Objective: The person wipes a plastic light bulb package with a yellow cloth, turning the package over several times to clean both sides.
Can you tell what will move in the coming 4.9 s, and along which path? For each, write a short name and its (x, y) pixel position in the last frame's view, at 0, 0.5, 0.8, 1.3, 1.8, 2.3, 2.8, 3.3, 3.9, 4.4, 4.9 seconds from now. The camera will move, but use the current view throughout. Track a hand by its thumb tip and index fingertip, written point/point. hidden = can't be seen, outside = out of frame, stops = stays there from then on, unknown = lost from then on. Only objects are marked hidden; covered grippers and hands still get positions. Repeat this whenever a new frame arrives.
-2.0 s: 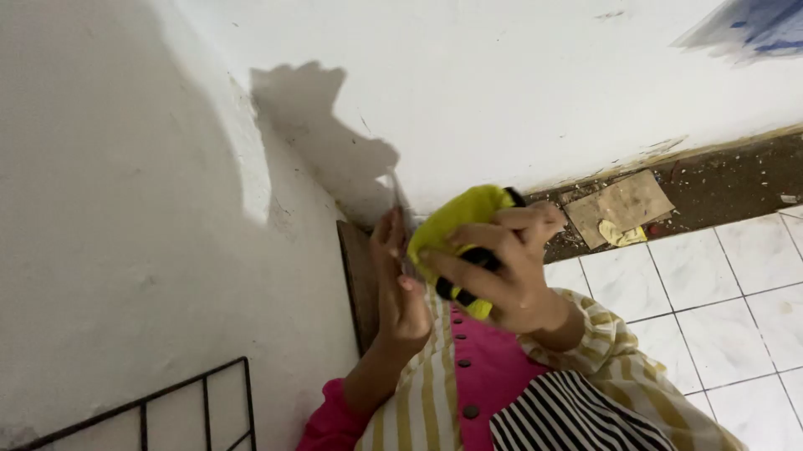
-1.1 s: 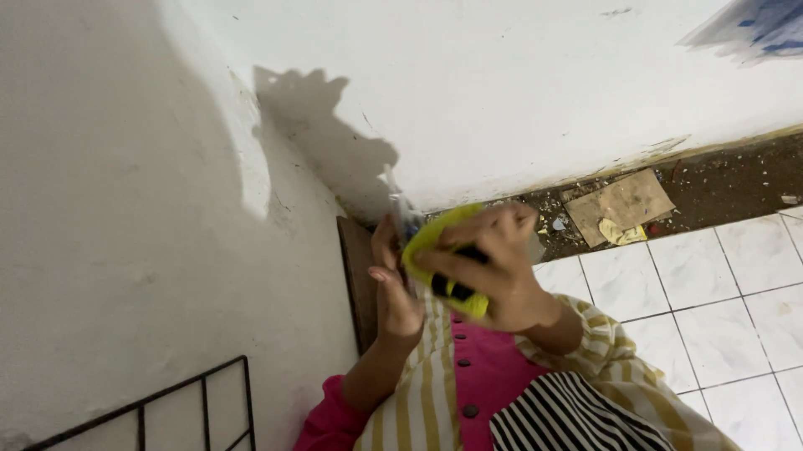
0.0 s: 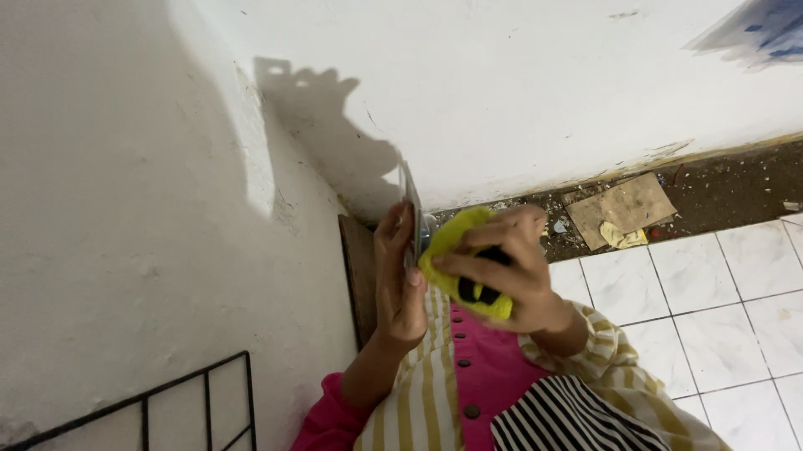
blue light bulb blister pack: (412, 219) (435, 251) (445, 249) (443, 241) (450, 225) (458, 243) (458, 248) (456, 247) (453, 251) (442, 258) (427, 259)
yellow and black cloth: (467, 261) (523, 212) (518, 221) (499, 222) (493, 235) (509, 208) (515, 200) (508, 225) (509, 213) (519, 209) (527, 212)
left hand: (420, 267)/(415, 207) (400, 278)/(444, 224) (409, 287)/(449, 240) (420, 271)/(448, 221) (441, 268)/(460, 219) (446, 272)/(472, 227) (439, 282)/(469, 232) (436, 274)/(466, 231) (435, 282)/(470, 244) (399, 285)/(447, 252) (380, 262)/(446, 221)
right hand: (452, 296)/(439, 263) (501, 216)/(510, 189) (497, 244)/(497, 210) (486, 263)/(462, 230) (481, 282)/(455, 248) (484, 237)/(474, 202) (488, 221)/(484, 192) (492, 264)/(477, 225) (483, 245)/(481, 207) (491, 218)/(498, 197) (500, 239)/(500, 207)

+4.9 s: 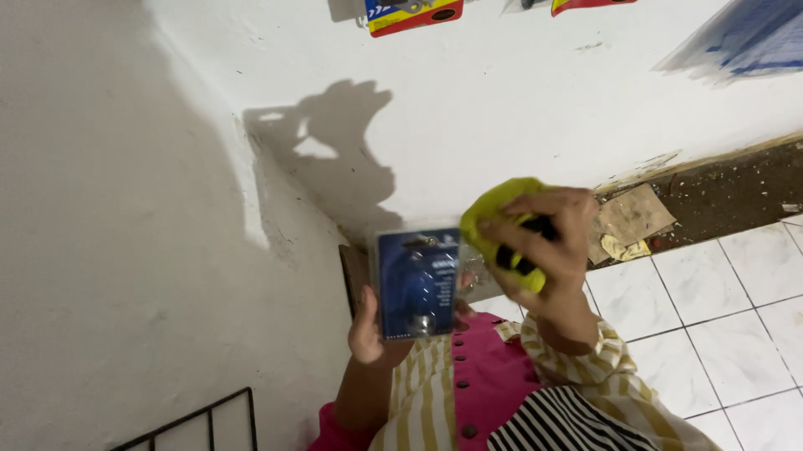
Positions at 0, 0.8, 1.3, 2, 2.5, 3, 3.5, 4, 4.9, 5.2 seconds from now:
blue light bulb blister pack: (418, 281) (408, 268) (407, 259) (394, 258) (388, 259) (374, 251) (396, 251) (406, 248) (398, 259) (415, 260)
yellow and black cloth: (506, 231) (490, 250) (488, 258) (483, 274) (484, 292) (486, 309) (480, 273) (467, 262) (461, 264) (467, 250)
left hand: (371, 285)/(435, 242) (365, 276)/(423, 245) (386, 292)/(394, 269) (379, 282)/(383, 244) (378, 283)/(386, 245) (355, 287)/(368, 261) (402, 292)/(395, 252) (410, 294)/(417, 299) (367, 295)/(398, 251) (382, 288)/(407, 253)
right hand: (482, 258)/(481, 227) (470, 278)/(462, 250) (474, 279)/(463, 256) (466, 296)/(452, 274) (467, 316)/(451, 292) (474, 330)/(458, 315) (462, 292)/(459, 262) (457, 280)/(437, 271) (445, 291)/(431, 276) (450, 271)/(439, 251)

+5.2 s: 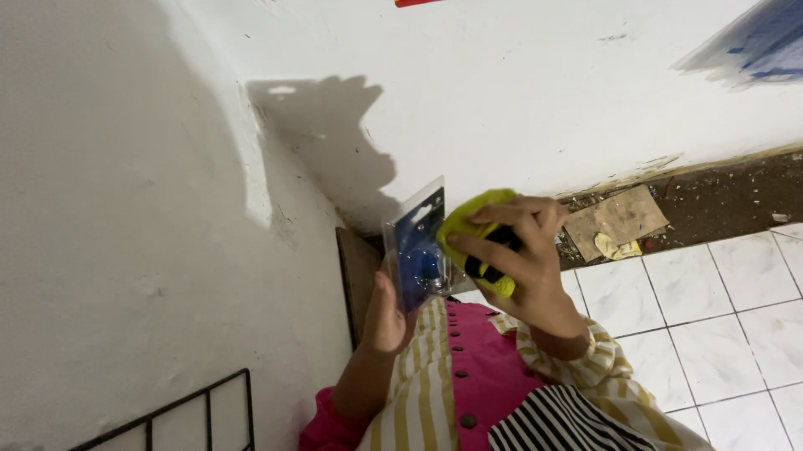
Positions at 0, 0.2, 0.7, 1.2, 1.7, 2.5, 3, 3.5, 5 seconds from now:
blue light bulb blister pack: (419, 248) (392, 243) (366, 260) (374, 266) (402, 257) (409, 252) (401, 241) (403, 234) (440, 252)
yellow and black cloth: (478, 241) (468, 260) (452, 305) (459, 286) (465, 301) (463, 293) (454, 302) (458, 268) (501, 265)
left hand: (384, 275)/(411, 241) (348, 282)/(384, 210) (351, 326)/(351, 231) (359, 336)/(354, 237) (410, 325)/(382, 224) (396, 302)/(401, 230) (402, 276)/(387, 216) (413, 278)/(398, 217) (434, 307)/(452, 249)
right hand: (459, 261)/(448, 240) (454, 281)/(442, 264) (430, 316)/(425, 285) (436, 302)/(436, 264) (443, 325)/(438, 283) (439, 306)/(439, 274) (435, 321)/(427, 289) (442, 297)/(427, 266) (476, 284)/(459, 255)

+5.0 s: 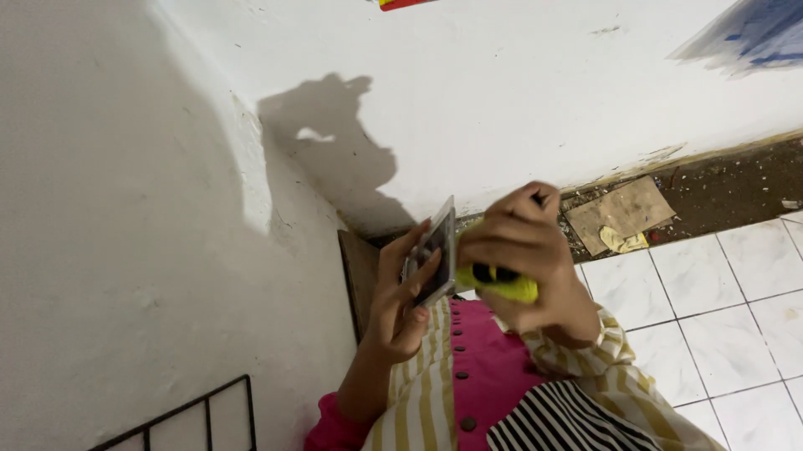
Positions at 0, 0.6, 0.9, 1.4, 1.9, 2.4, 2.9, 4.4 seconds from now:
blue light bulb blister pack: (433, 254) (434, 256) (430, 254) (405, 245) (388, 239) (386, 240) (408, 261) (371, 238)
yellow and black cloth: (493, 267) (477, 303) (475, 291) (490, 229) (474, 268) (488, 280) (484, 235) (481, 262)
left hand: (428, 310)/(446, 251) (412, 304)/(440, 252) (407, 301)/(432, 252) (407, 278)/(405, 255) (388, 261)/(386, 243) (377, 268)/(363, 235) (404, 290)/(406, 269) (379, 274)/(375, 241)
right hand: (469, 286)/(452, 258) (455, 326)/(443, 306) (466, 314)/(439, 286) (465, 238)/(457, 218) (466, 284)/(445, 260) (480, 296)/(457, 272) (465, 267)/(457, 232) (466, 276)/(455, 252)

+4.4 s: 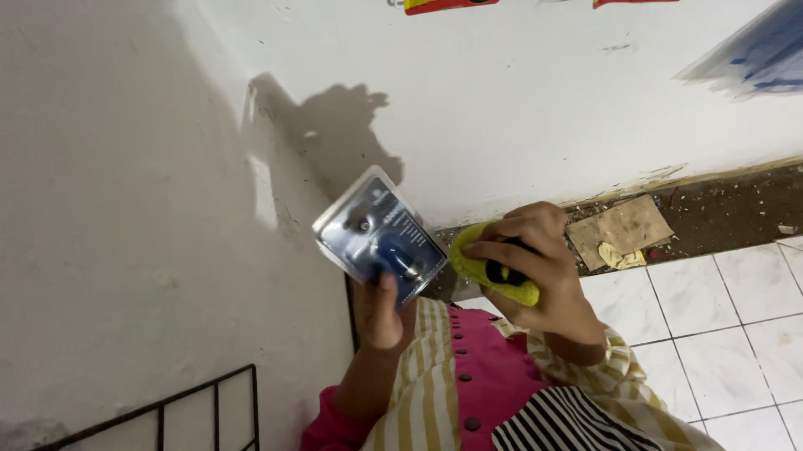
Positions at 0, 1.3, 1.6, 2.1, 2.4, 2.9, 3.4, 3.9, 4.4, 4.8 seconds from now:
blue light bulb blister pack: (381, 237) (424, 245) (394, 237) (398, 242) (401, 247) (397, 238) (410, 246) (403, 244) (412, 252) (403, 248)
yellow and black cloth: (493, 263) (479, 242) (452, 266) (453, 272) (450, 284) (446, 267) (450, 265) (444, 261) (450, 256) (451, 259)
left hand: (388, 273)/(385, 241) (409, 286)/(437, 247) (396, 288)/(417, 258) (397, 294)/(403, 241) (395, 295)/(394, 225) (397, 273)/(393, 219) (417, 272)/(417, 225) (402, 276)/(407, 226) (402, 268)/(421, 235) (407, 264)/(407, 240)
right hand: (477, 277)/(468, 253) (461, 266)/(435, 250) (437, 312)/(416, 288) (450, 300)/(425, 279) (440, 320)/(418, 302) (431, 291)/(415, 263) (439, 293)/(421, 254) (422, 284)/(408, 254) (433, 285)/(426, 244) (424, 299)/(410, 266)

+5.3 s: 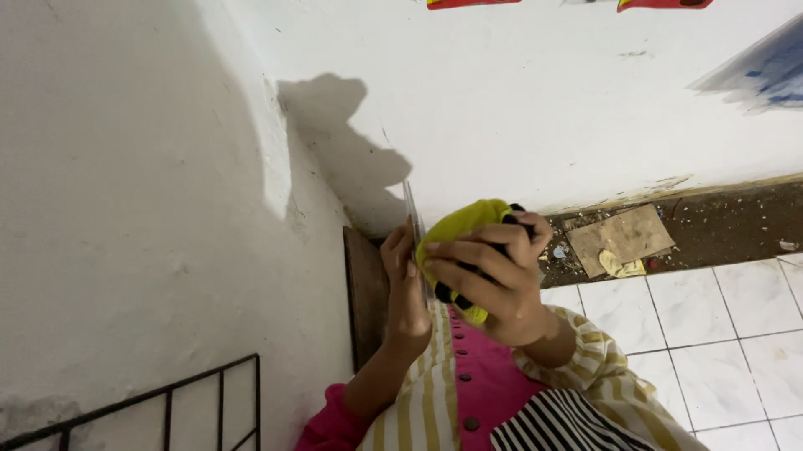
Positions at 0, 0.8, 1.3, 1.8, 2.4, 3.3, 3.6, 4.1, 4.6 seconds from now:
blue light bulb blister pack: (415, 236) (413, 230) (414, 226) (423, 229) (376, 226) (353, 241) (353, 252) (355, 252) (362, 246)
yellow and black cloth: (467, 253) (456, 272) (451, 255) (461, 245) (436, 287) (437, 290) (441, 288) (439, 297) (448, 303)
left hand: (419, 255)/(415, 234) (435, 259)/(426, 240) (410, 248)/(413, 219) (425, 248)/(430, 219) (354, 257)/(397, 224) (356, 287)/(370, 226) (337, 302)/(347, 229) (348, 304)/(365, 227) (337, 301)/(368, 219)
right hand: (439, 295)/(422, 265) (433, 315)/(417, 280) (432, 297)/(418, 259) (436, 278)/(426, 245) (414, 318)/(400, 301) (417, 323)/(410, 315) (421, 313)/(414, 299) (411, 330)/(410, 319) (429, 312)/(426, 291)

